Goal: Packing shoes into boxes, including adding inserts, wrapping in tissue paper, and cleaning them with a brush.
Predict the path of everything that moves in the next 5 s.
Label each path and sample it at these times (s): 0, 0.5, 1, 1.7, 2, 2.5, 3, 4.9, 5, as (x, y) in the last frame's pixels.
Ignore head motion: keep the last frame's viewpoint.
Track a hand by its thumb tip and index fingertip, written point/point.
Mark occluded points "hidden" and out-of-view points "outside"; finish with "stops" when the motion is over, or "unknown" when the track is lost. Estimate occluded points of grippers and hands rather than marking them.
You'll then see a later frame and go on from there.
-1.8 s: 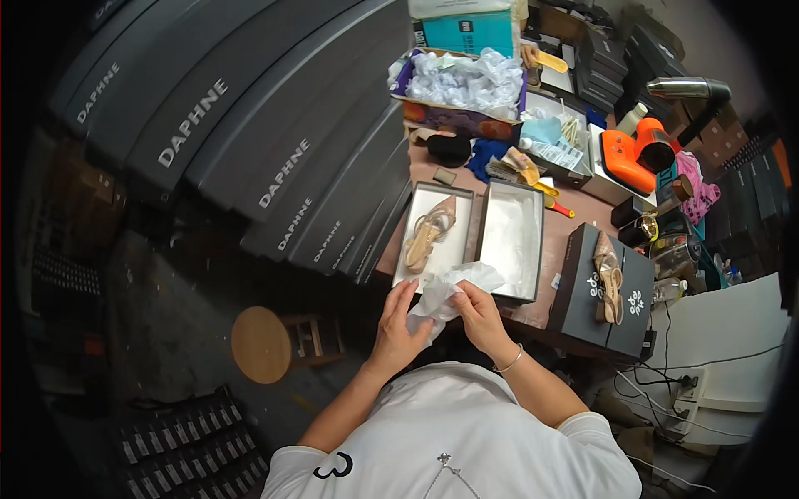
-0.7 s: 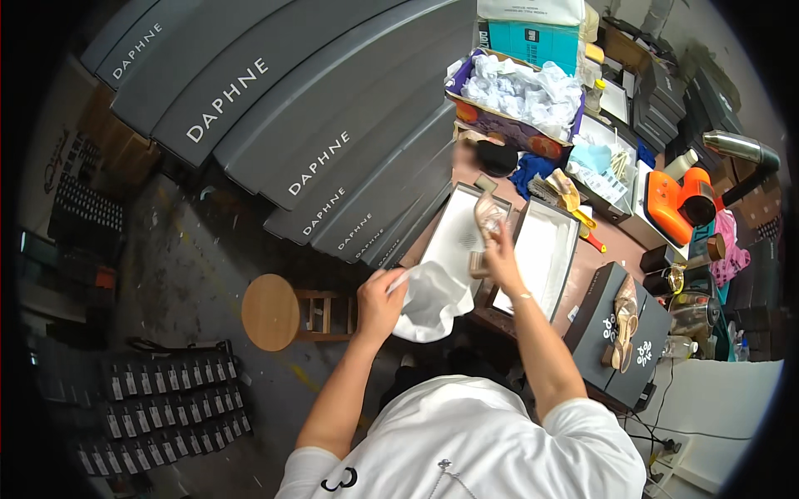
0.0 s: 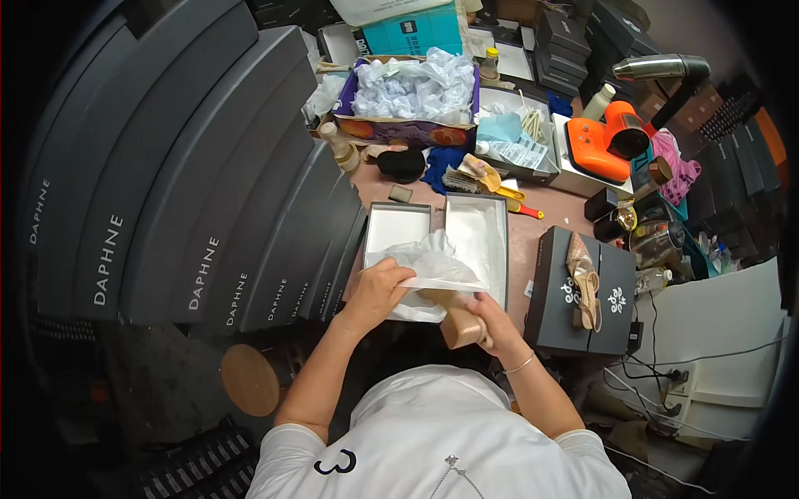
beige slingback shoe: (454, 317) (464, 304) (481, 246) hidden hidden hidden hidden hidden hidden
white shoe dust bag: (427, 268) (384, 216) (525, 189) (429, 216) (567, 222) (540, 241) (526, 260) stops
white shoe dust bag: (474, 237) (474, 237) (474, 237) (474, 237) (474, 237) (454, 203) (423, 195) stops
white foam wrapping sheet: hidden hidden hidden hidden hidden (468, 262) (474, 246) (495, 250) (486, 255)
left hand: (412, 287)/(420, 273) (430, 269)/(436, 259) (490, 300)/(509, 284) (378, 264)/(384, 258) (480, 282)/(470, 255) (407, 199)/(404, 196) (473, 268)/(468, 265) (463, 265)/(462, 261) (449, 263)/(447, 258)
right hand: (467, 302)/(455, 298) (490, 300)/(468, 287) (485, 243)/(464, 237) (432, 297)/(423, 282) (537, 285)/(529, 275) (507, 304)/(522, 284) (505, 264)/(509, 261) (483, 276)/(490, 261) (477, 284)/(485, 266)

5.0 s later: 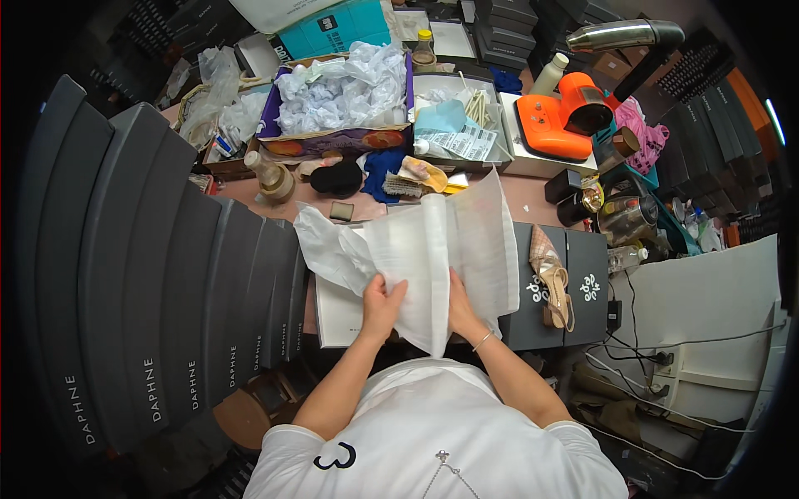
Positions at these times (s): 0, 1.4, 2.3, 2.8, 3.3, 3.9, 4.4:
white shoe dust bag: (333, 249) (333, 249) (384, 214) (367, 170) (382, 183) (382, 259) (405, 251)
white foam wrapping sheet: (439, 262) (426, 272) (416, 285) (418, 274) (443, 274) stops
left hand: (399, 281)/(397, 276) (389, 262)/(381, 252) (392, 292)/(379, 270) (386, 291)/(370, 271) (389, 234)/(388, 225) (367, 309)/(357, 277) (392, 263)/(401, 244)
right hand: (434, 295)/(441, 272) (456, 271)/(472, 244) (415, 218)/(423, 201) (374, 142)/(375, 150) (410, 175)/(407, 158) (403, 293)/(400, 290) (539, 305)/(548, 270)

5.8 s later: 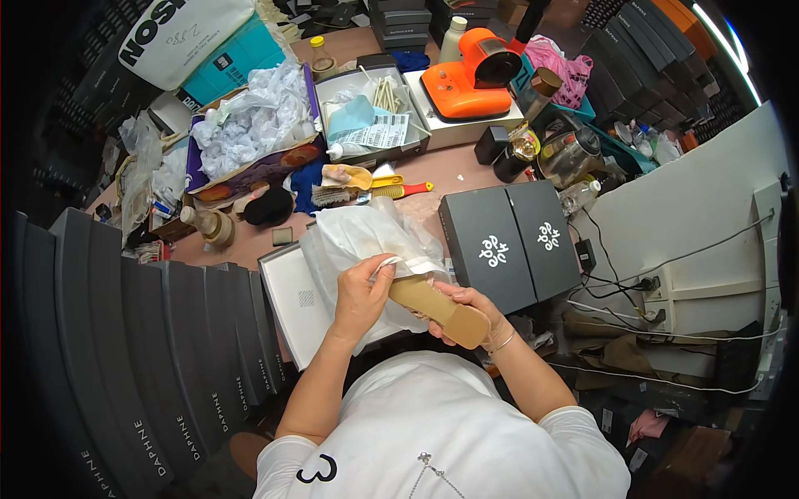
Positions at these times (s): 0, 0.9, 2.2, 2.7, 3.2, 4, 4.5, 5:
beige slingback shoe: (437, 308) (523, 277) hidden hidden hidden (544, 255) (371, 346) hidden
white shoe dust bag: (427, 243) (427, 243) (364, 281) (367, 259) (360, 269) hidden hidden hidden
white shoe dust bag: (368, 247) (516, 265) (531, 255) (531, 255) (531, 255) (521, 252) (364, 324) (362, 263)
white foam wrapping sheet: (343, 237) (343, 237) (403, 259) (374, 268) (384, 256) (408, 254) stops
left hand: (390, 266)/(392, 257) (490, 350)/(508, 330) (354, 342)/(365, 350) (381, 350)/(372, 340) (341, 317)/(328, 300) (408, 244)/(411, 237) (324, 318)/(317, 284) (371, 270)/(369, 269)
right hand: (457, 293)/(417, 287) (506, 266)/(503, 254) (370, 301)/(364, 281) (380, 299)/(375, 288) (363, 303)/(364, 290) (540, 227)/(529, 203) (428, 341)/(400, 311) (377, 294)/(372, 267)

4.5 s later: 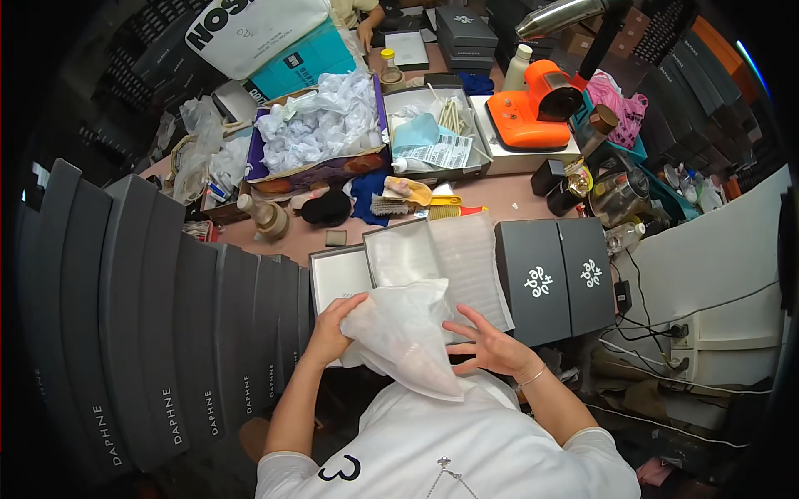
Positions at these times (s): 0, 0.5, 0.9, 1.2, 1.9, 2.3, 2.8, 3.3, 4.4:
white shoe dust bag: (403, 334) (408, 275) (412, 290) hidden hidden hidden hidden hidden hidden
white foam wrapping sheet: (452, 264) (452, 264) (461, 271) (398, 281) hidden hidden hidden hidden hidden
gray shoebox base: (404, 264) (404, 264) (404, 264) (404, 264) (407, 290) (420, 323) (418, 324) (430, 311) (537, 299)
gray shoebox lid: (341, 284) (341, 284) (341, 284) (340, 305) (405, 282) (404, 291) (408, 293) (428, 277) (553, 264)
left hand: (367, 322)/(365, 290) (417, 283)/(414, 282) (380, 323)/(372, 311) (379, 337)/(373, 332) (382, 308)/(387, 306) (372, 310)/(398, 311) (372, 304)/(398, 308) (373, 313)/(397, 300) (511, 286)/(513, 274)
right hand: (466, 357)/(443, 326) (419, 308)/(418, 281) (477, 328)/(476, 325) (397, 322)/(391, 288) (427, 270)/(439, 261) (459, 268)/(438, 279) (465, 272)/(436, 281) (454, 382)/(446, 368) (496, 395)/(486, 381)

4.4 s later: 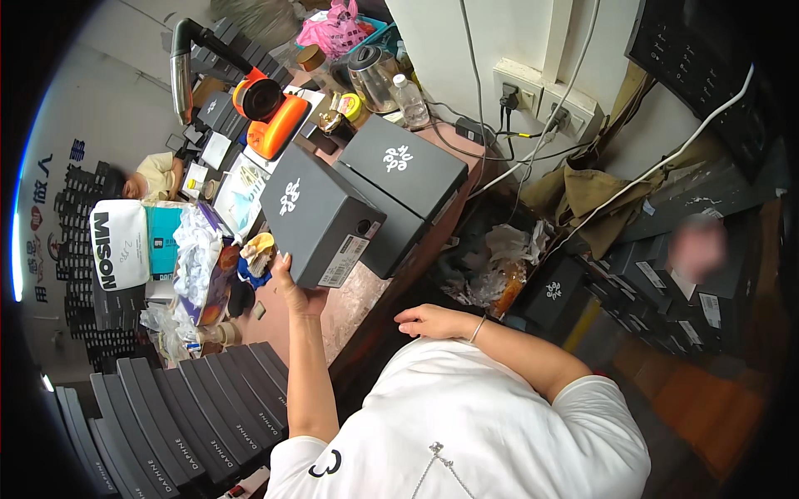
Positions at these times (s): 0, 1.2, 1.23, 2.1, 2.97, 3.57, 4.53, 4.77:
gray shoebox base: (335, 237) hidden hidden (378, 168) stops
gray shoebox lid: (306, 210) hidden hidden (369, 160) stops
gray shoebox base: hidden (172, 490) (169, 485) (305, 323) (307, 301) (253, 315) stops
gray shoebox lid: hidden (130, 468) (126, 461) (298, 316) (278, 352) stops
black pointed high-heel shoe: hidden hidden hidden hidden (314, 284) (315, 348) (314, 347) (321, 346)
left hand: (283, 257)/(302, 241) (311, 397)/(312, 387) (311, 397)/(312, 386) (294, 345)/(312, 328) (286, 340)/(269, 332) (268, 316)/(294, 302) (273, 348)/(295, 332) (283, 351)/(306, 340)
right hand: (402, 327)/(397, 320) (185, 491)/outside (182, 490)/outside (355, 335)/(327, 336) (314, 286)/(305, 275) (275, 332)/(269, 333) (296, 343)/(289, 336) (298, 345)/(288, 335)

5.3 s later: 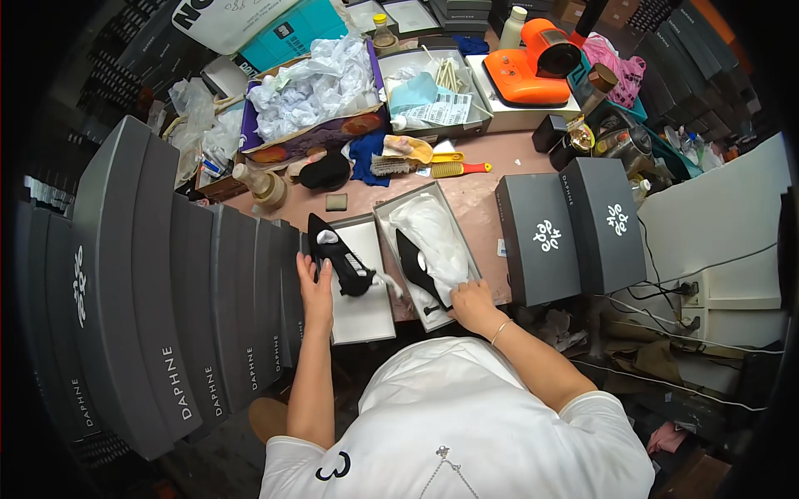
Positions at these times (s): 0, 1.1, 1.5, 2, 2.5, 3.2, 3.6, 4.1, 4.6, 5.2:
black pointed high-heel shoe: (418, 268) (375, 299) (401, 303) (393, 284) (350, 270) (435, 243) (438, 245) (436, 244) (436, 245) (432, 232)
black ankle strap with pale trim: hidden hidden hidden hidden (393, 270) (455, 265) (459, 275) (436, 284) (391, 265) (471, 261)
left hand: (327, 261)/(335, 256) (351, 288)/(399, 292) (380, 288)/(414, 291) (383, 270)/(412, 286) (363, 256)/(389, 265) (433, 278)/(434, 275) (460, 282)/(450, 281) (420, 293)/(426, 296) (382, 281)/(388, 286) (428, 267)/(446, 275)
right hand: (440, 308)/(446, 289) (423, 290)/(426, 285) (390, 280)/(385, 242) (389, 257)/(390, 203) (378, 323)/(382, 311) (464, 287)/(471, 285) (474, 290)/(475, 286) (468, 291)/(470, 286) (451, 301)/(456, 283) (457, 268)/(445, 268)

